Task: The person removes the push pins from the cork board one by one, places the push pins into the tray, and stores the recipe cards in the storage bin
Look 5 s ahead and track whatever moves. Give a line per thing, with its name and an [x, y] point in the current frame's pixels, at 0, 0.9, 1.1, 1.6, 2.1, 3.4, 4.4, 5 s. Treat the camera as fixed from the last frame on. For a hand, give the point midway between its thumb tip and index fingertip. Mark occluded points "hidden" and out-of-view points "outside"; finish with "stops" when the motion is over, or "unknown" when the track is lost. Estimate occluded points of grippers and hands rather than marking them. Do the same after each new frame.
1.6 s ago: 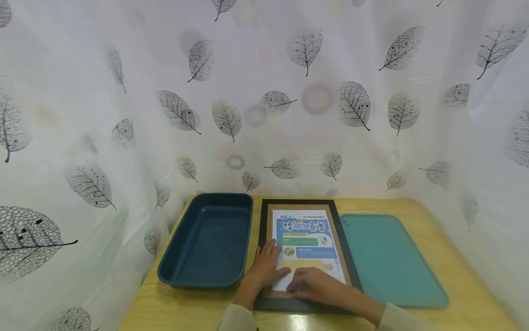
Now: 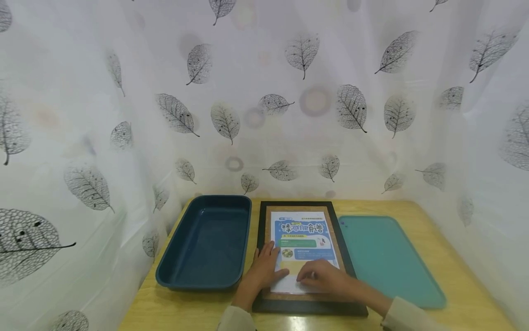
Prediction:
small push pin: [298, 283] [320, 260] [325, 256] [331, 247] [337, 240] [346, 233] hidden hidden
right hand: [299, 284] [322, 261] [325, 258] [332, 250] [337, 241] [347, 234] [325, 250] [325, 253]

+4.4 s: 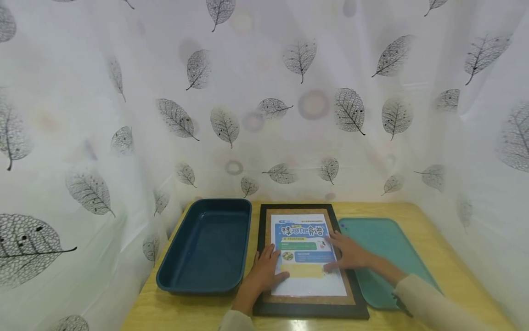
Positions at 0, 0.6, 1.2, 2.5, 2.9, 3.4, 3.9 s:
colorful printed recipe card: [303, 252] [303, 252] [303, 252] [301, 242] [278, 229] [224, 224] [208, 236]
left hand: [284, 263] [283, 263] [274, 261] [268, 241] [243, 230] [188, 231] [175, 240]

